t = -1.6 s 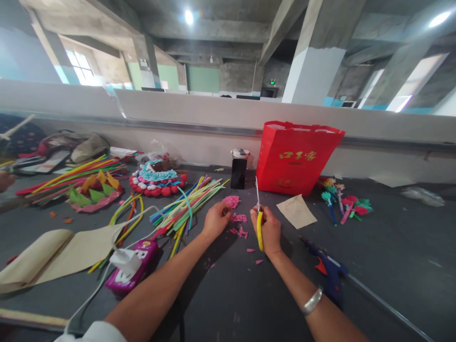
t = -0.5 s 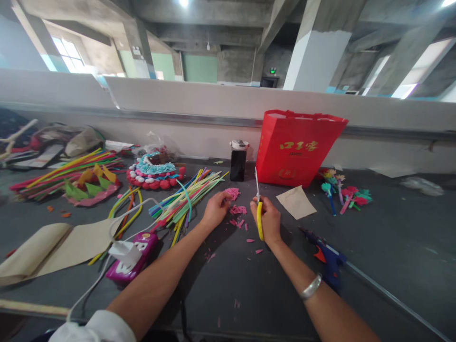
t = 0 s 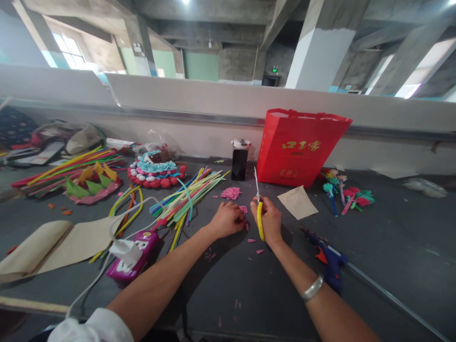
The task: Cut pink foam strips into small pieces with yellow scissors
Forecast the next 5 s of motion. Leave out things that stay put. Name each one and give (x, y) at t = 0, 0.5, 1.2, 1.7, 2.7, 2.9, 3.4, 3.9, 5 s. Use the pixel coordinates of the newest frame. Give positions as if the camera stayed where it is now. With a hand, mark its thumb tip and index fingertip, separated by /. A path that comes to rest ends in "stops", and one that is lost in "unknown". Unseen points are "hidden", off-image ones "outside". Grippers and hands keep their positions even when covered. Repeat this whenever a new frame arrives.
yellow-handled scissors: (259, 206) (255, 208) (256, 212) (254, 211) (243, 216) stops
small pink foam strip: hidden (238, 201) (244, 209) (232, 200) (229, 196) (229, 196) (230, 197) (230, 195) (234, 197)
left hand: (243, 225)/(243, 224) (241, 202)/(240, 207) (246, 209)/(244, 211) (237, 201)/(235, 203) (233, 197)/(233, 200) stops
right hand: (253, 203)/(255, 199) (247, 205)/(249, 202) (248, 208)/(246, 209) (248, 208)/(249, 202) (242, 215)/(240, 209) stops

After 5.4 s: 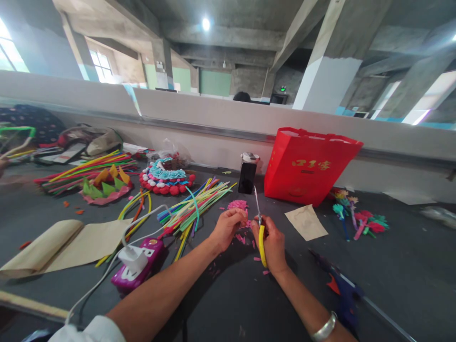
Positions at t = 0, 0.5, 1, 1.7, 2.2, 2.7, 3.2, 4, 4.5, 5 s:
left hand: (247, 216)/(246, 219) (250, 221)/(249, 221) (251, 222)/(250, 222) (255, 222)/(253, 223) (248, 214)/(247, 217) stops
right hand: (254, 223)/(255, 219) (254, 223)/(254, 220) (254, 223)/(253, 220) (255, 222)/(255, 220) (251, 224)/(253, 220) (248, 229)/(250, 220) stops

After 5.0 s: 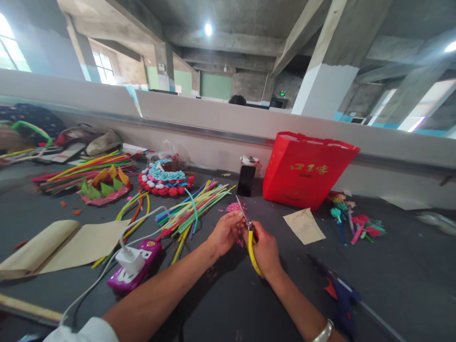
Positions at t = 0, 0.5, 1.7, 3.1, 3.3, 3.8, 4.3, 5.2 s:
left hand: (244, 215)/(244, 219) (242, 213)/(241, 215) (242, 212)/(241, 215) (241, 212)/(241, 210) stops

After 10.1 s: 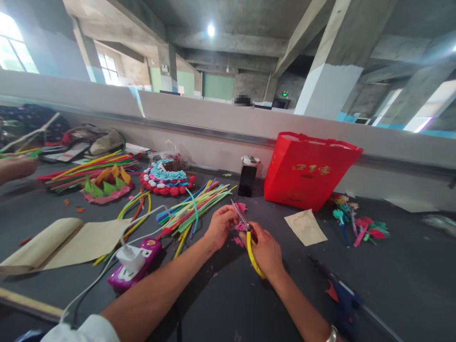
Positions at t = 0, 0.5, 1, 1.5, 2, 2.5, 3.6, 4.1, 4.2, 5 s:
yellow-handled scissors: (249, 234) (249, 233) (249, 234) (249, 234) (249, 234) (248, 234) (247, 234) (247, 234) (247, 234) (264, 224)
right hand: (243, 233)/(247, 226) (243, 234)/(246, 227) (243, 234)/(245, 228) (243, 234)/(244, 229) (242, 234)/(246, 228) (244, 235)/(245, 229) (241, 234)/(245, 228) (242, 233)/(245, 228) (242, 233)/(246, 228) (258, 221)/(259, 220)

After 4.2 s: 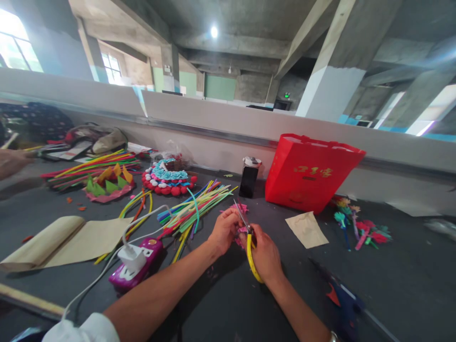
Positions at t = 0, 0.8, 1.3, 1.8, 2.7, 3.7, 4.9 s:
yellow-handled scissors: (249, 236) (265, 225) (264, 225) (264, 226) (247, 237) stops
small pink foam strip: hidden hidden hidden (243, 239) (234, 213) stops
left hand: (242, 220)/(240, 220) (241, 211)/(240, 210) (247, 237)/(251, 238) (237, 243)/(239, 245) (238, 216)/(237, 216) (238, 214)/(237, 217) (236, 212)/(236, 217)
right hand: (243, 234)/(247, 229) (260, 222)/(260, 221) (259, 223)/(260, 221) (257, 223)/(259, 221) (243, 236)/(245, 226) (241, 236)/(243, 229) (239, 236)/(241, 231)

